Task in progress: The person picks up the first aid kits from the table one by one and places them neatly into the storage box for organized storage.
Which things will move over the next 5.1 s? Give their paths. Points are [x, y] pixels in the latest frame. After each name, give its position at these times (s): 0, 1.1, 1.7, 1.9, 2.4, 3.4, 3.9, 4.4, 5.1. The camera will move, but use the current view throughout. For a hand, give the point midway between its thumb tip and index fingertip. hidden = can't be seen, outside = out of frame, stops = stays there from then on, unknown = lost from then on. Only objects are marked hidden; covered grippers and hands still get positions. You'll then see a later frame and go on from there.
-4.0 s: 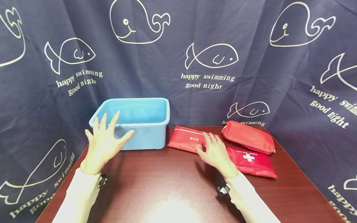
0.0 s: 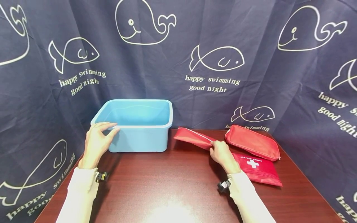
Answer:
red first aid pouch with white zipper stripe: [197, 138] [201, 128] [200, 122] [198, 121] [190, 118] [170, 110] [162, 106] [153, 102] [136, 98]
right hand: [216, 150] [218, 140] [219, 135] [217, 133] [211, 131] [193, 119] [186, 116] [178, 111] [161, 106]

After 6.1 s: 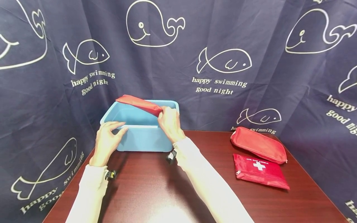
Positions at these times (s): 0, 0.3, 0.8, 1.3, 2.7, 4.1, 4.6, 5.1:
right hand: [164, 112] [164, 114] [163, 110] [174, 110] [227, 155] [255, 173] [258, 174] [262, 174]

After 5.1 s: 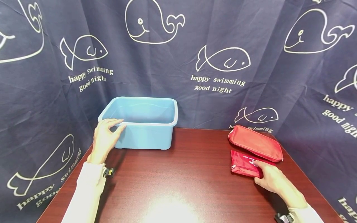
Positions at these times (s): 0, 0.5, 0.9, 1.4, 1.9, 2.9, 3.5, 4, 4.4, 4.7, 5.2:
red first aid pouch with white cross: [256, 165] [256, 165] [256, 164] [255, 163] [255, 161] [249, 152] [244, 144] [242, 141] [239, 139] [236, 136] [231, 133]
right hand: [258, 172] [260, 171] [260, 169] [262, 170] [264, 168] [257, 156] [252, 150] [250, 147] [248, 145] [245, 142] [239, 137]

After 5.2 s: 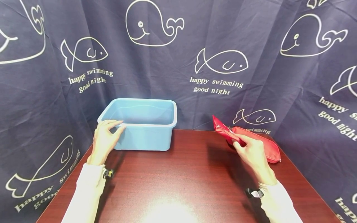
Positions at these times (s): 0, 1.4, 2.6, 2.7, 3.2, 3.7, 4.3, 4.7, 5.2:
red first aid pouch with white cross: [230, 133] [218, 127] [212, 122] [210, 121] [207, 118] [201, 113] [188, 104] [178, 97] [163, 95]
right hand: [238, 138] [226, 133] [220, 127] [219, 126] [215, 122] [209, 117] [197, 108] [187, 102] [173, 100]

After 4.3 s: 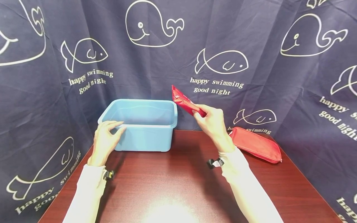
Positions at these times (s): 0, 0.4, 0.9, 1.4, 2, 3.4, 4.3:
red first aid pouch with white cross: [189, 104] [179, 97] [164, 96] [150, 95] [147, 99] hidden hidden
right hand: [198, 108] [187, 102] [173, 100] [159, 101] [156, 104] [167, 105] [200, 116]

